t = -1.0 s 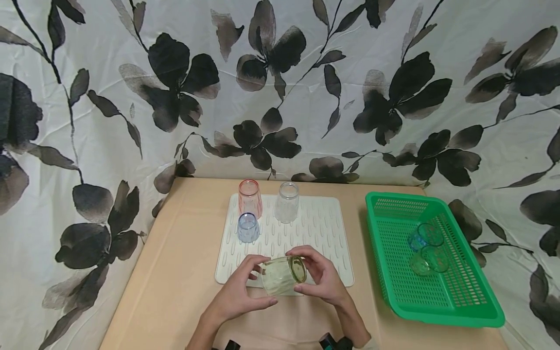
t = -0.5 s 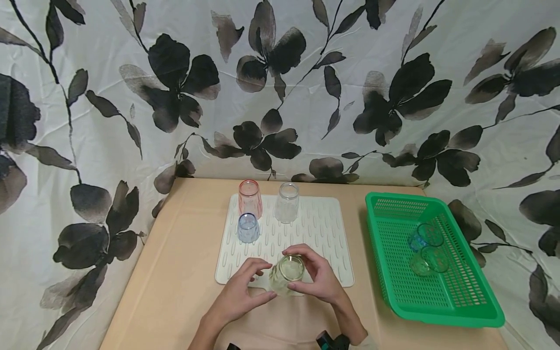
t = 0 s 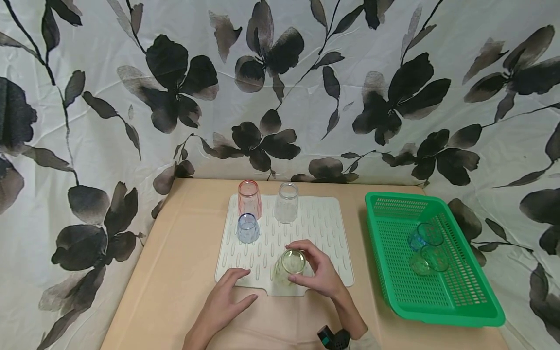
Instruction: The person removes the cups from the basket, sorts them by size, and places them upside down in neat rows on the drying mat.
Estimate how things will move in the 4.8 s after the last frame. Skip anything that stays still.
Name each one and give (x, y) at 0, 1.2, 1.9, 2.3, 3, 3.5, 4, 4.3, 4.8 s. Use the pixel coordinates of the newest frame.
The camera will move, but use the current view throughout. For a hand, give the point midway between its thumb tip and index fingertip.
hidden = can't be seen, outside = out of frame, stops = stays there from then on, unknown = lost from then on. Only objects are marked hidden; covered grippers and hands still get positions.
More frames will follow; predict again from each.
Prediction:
translucent green cup: (290, 267) (291, 240) (287, 231) stops
left hand: (251, 287) (219, 281) stops
right hand: (287, 263) (287, 235) (283, 226) (284, 225) (283, 224) (283, 223) (287, 225) (292, 225) (305, 222)

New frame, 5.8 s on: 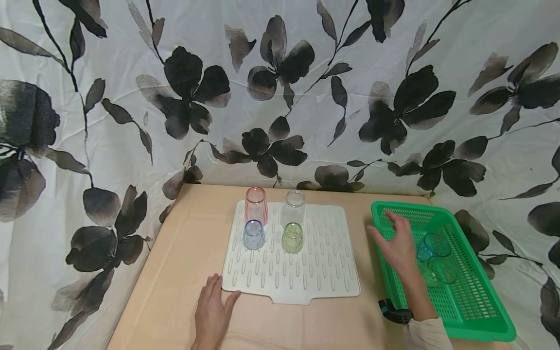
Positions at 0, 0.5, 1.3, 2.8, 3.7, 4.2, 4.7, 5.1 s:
translucent blue cup: (432, 248) (432, 248) (432, 248) (420, 237) (421, 232) (420, 223) (415, 217) (398, 217)
right hand: (379, 221) (405, 217) (426, 224) (423, 239) (427, 230) (423, 221) (412, 215) (396, 217)

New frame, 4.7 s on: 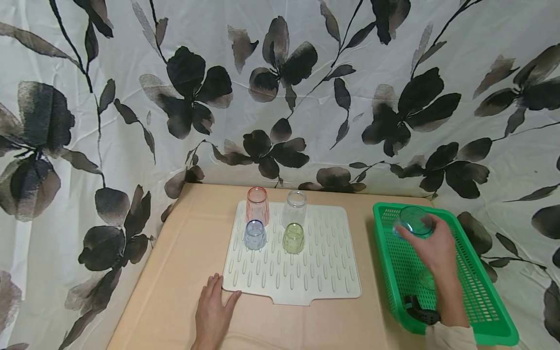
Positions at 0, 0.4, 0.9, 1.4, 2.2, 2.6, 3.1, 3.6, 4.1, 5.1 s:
translucent blue cup: (413, 224) (395, 224) (375, 229) (357, 234) (332, 248) (328, 251) (322, 255) (312, 261) (304, 268) (297, 273)
right hand: (414, 222) (398, 223) (376, 227) (356, 234) (331, 249) (326, 253) (321, 256) (309, 263) (301, 271) (292, 281)

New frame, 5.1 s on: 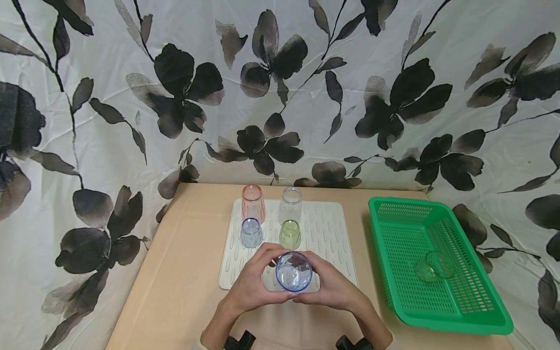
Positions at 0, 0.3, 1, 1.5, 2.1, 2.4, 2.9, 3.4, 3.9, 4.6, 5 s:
translucent blue cup: (293, 271) (294, 273) (291, 277) (283, 278) (273, 268) (267, 264) (257, 260) (250, 257) stops
left hand: (292, 277) (292, 277) (279, 282) (270, 286) (234, 282) (225, 279) (225, 282) stops
right hand: (288, 279) (283, 283) (299, 276) (281, 276) (267, 269) (261, 265) (251, 260) (244, 256) (242, 253) (245, 253) (252, 250)

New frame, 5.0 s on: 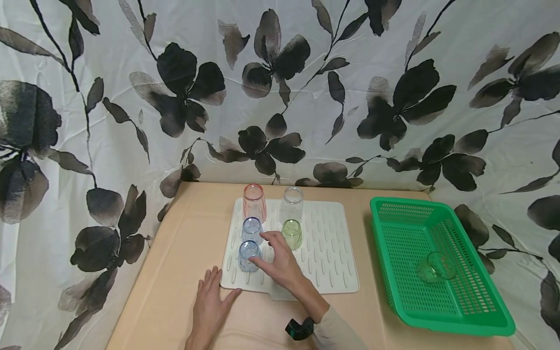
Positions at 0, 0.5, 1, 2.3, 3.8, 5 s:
right hand: (253, 248) (267, 241) (289, 236) (361, 229) (433, 244) (439, 257)

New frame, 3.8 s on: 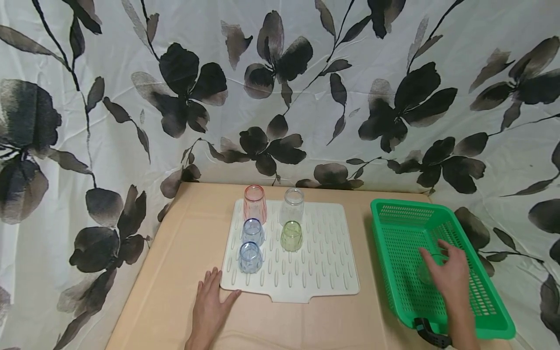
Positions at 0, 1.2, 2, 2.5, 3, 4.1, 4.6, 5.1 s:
translucent green cup: (435, 267) (429, 269) (427, 267) (429, 259) (432, 247) (394, 244) (373, 248) (351, 253)
right hand: (434, 247) (439, 260) (435, 269) (439, 258) (440, 244) (397, 241) (372, 247) (350, 252)

